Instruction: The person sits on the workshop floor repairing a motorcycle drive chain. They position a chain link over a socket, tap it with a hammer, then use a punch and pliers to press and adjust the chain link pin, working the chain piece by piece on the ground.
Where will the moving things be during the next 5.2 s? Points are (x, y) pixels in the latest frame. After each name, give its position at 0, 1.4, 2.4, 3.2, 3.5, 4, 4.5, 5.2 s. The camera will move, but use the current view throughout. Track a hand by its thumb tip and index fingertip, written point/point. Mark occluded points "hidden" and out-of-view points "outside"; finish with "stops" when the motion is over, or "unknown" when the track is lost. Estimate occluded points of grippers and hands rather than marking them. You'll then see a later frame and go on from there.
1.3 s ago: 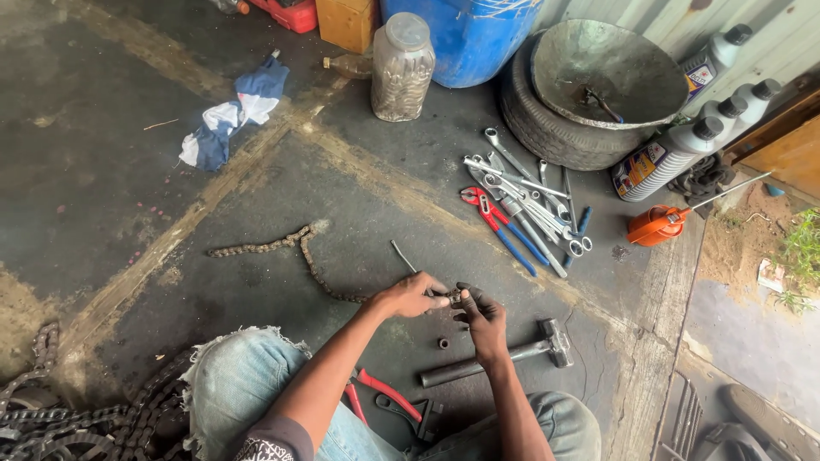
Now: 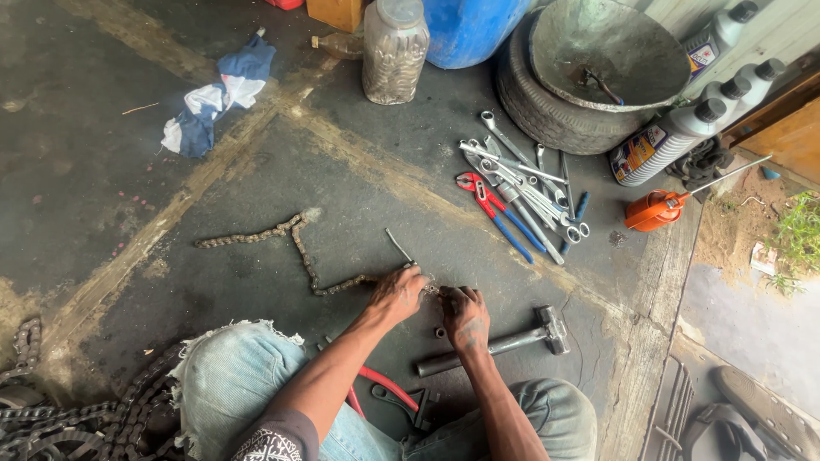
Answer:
left hand: (414, 292)/(420, 284) (424, 293)/(426, 280) (433, 295)/(427, 280) (426, 287)/(424, 283) (427, 286)/(423, 277) (421, 281)/(420, 269) stops
right hand: (443, 299)/(444, 290) (444, 289)/(447, 283) (440, 290)/(443, 283) (440, 292)/(443, 284) (444, 292)/(449, 279) (466, 322)/(461, 315) (464, 317)/(464, 312) (433, 299)/(433, 291)

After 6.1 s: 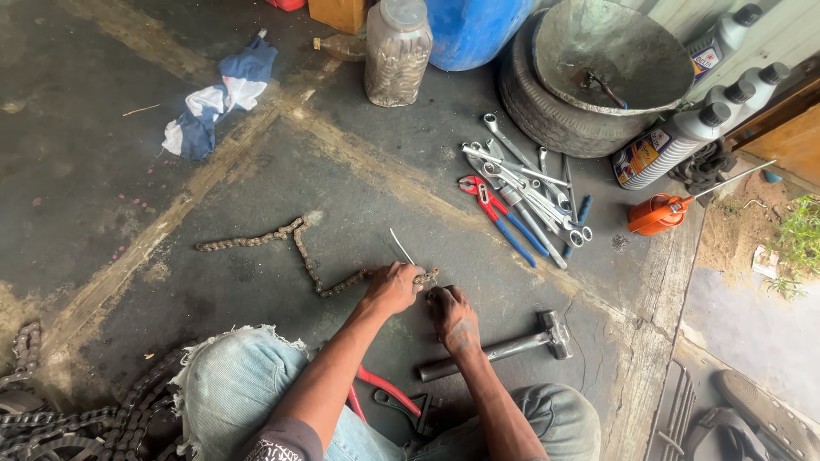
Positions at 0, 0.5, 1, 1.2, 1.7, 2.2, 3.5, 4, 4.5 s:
chain punch tool with thin metal rod: (407, 256) (407, 256) (407, 256) (407, 256) (407, 256) (407, 256) (431, 241) (443, 266) (447, 277)
left hand: (420, 286)/(420, 271) (420, 282)/(421, 266) (426, 282)/(428, 273) (424, 279)/(426, 273) (423, 287)/(430, 277) (422, 292)/(424, 279) (432, 251)/(430, 249) (443, 282)/(440, 258) (453, 292)/(441, 278)
right hand: (431, 300)/(434, 291) (601, 357)/(640, 331) (578, 457)/(596, 425) (468, 281)/(470, 252) (444, 293)/(443, 284) (444, 296)/(443, 286) (447, 298)/(446, 290) stops

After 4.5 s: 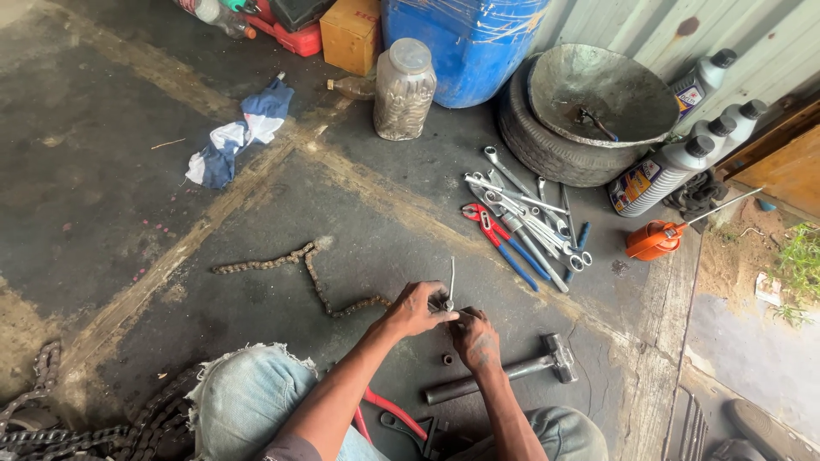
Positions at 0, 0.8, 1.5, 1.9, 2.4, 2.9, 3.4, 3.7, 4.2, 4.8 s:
steel hammer: (518, 370) (516, 372) (524, 366) (496, 321) (459, 332) (462, 331) (501, 327) (458, 332) stops
right hand: (450, 323)/(452, 319) (517, 335)/(540, 331) (521, 352)/(516, 349) (471, 356)/(510, 323) (445, 373)/(473, 329) (447, 373)/(479, 331) (473, 362)/(517, 329) (445, 371)/(473, 326) (446, 372)/(479, 338) (448, 375)/(475, 333)

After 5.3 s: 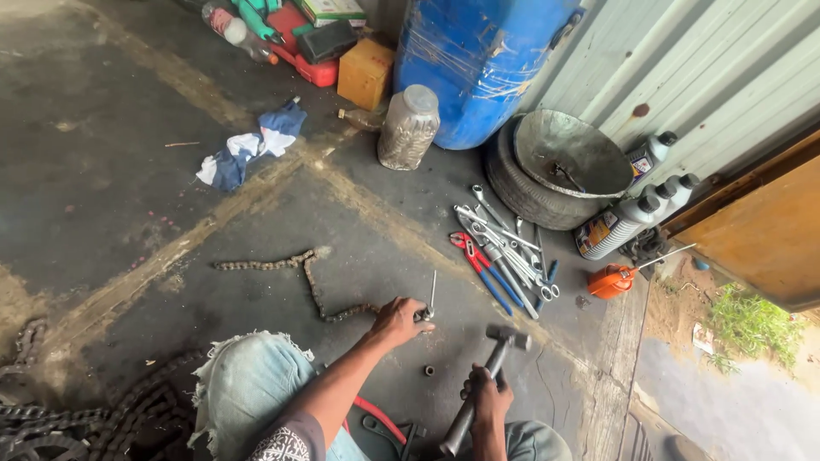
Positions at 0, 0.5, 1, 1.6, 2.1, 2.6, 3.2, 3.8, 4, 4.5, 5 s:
dark metal socket: (428, 371) (428, 371) hidden hidden (428, 344) (432, 337) hidden hidden hidden hidden hidden
left hand: (435, 324)/(425, 310) (410, 319)/(420, 295) (411, 317)/(420, 300) (411, 320)/(424, 298) (424, 318)/(426, 288) (415, 320)/(428, 299) (420, 322)/(428, 301) (416, 321)/(426, 304) (415, 321)/(424, 305) (416, 322)/(428, 305) (421, 327)/(429, 307)
right hand: (480, 367)/(476, 365) (481, 373)/(507, 359) (427, 359)/(432, 349) (422, 345)/(428, 339) (426, 348)/(435, 348) (425, 347)/(431, 342) (429, 345)/(434, 342) (429, 345)/(435, 342) (428, 345)/(435, 342) (446, 325)/(452, 310) (449, 336)/(441, 313)

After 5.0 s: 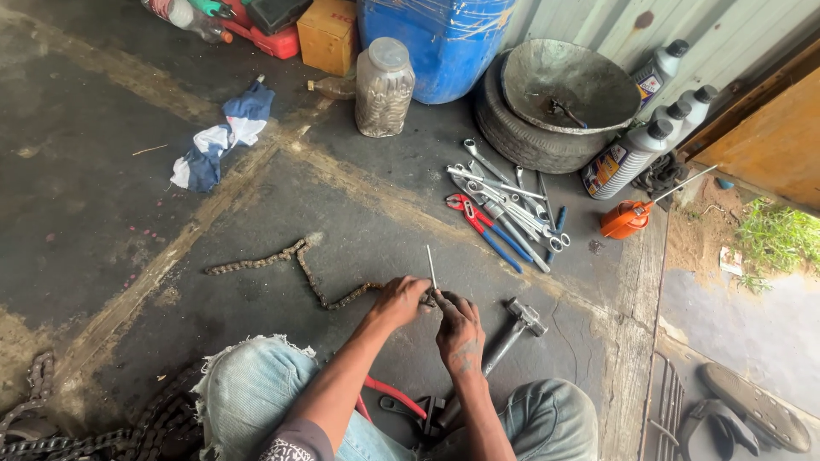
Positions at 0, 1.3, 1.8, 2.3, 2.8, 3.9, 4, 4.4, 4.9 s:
steel hammer: (502, 348) (502, 325) (445, 323) (482, 312) (450, 322) (443, 321) (442, 322) (444, 321) (476, 336)
left hand: (423, 305)/(428, 284) (440, 307)/(430, 290) (437, 303)/(431, 287) (441, 303)/(431, 290) (438, 299)/(429, 280) (430, 300)/(419, 285) (431, 298)/(421, 285) (435, 298)/(425, 284) (423, 311)/(422, 286)
right hand: (448, 314)/(436, 292) (481, 333)/(488, 333) (431, 346)/(460, 313) (460, 334)/(503, 299) (440, 346)/(465, 309) (435, 339)/(458, 305) (433, 339)/(455, 305) (436, 339)/(460, 307) (467, 331)/(485, 317)

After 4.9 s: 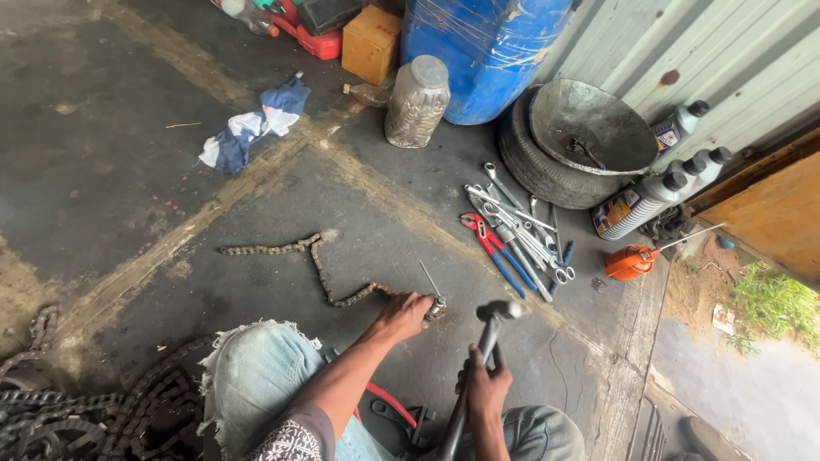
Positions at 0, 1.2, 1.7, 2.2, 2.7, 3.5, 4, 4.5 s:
steel hammer: (482, 355) (488, 377) stops
left hand: (428, 324)/(430, 300) (416, 309)/(427, 301) (418, 311)/(425, 303) (422, 306)/(428, 302) (421, 309)/(432, 298) (442, 312)/(430, 309) stops
right hand: (473, 349)/(490, 338) (421, 347)/(434, 321) stops

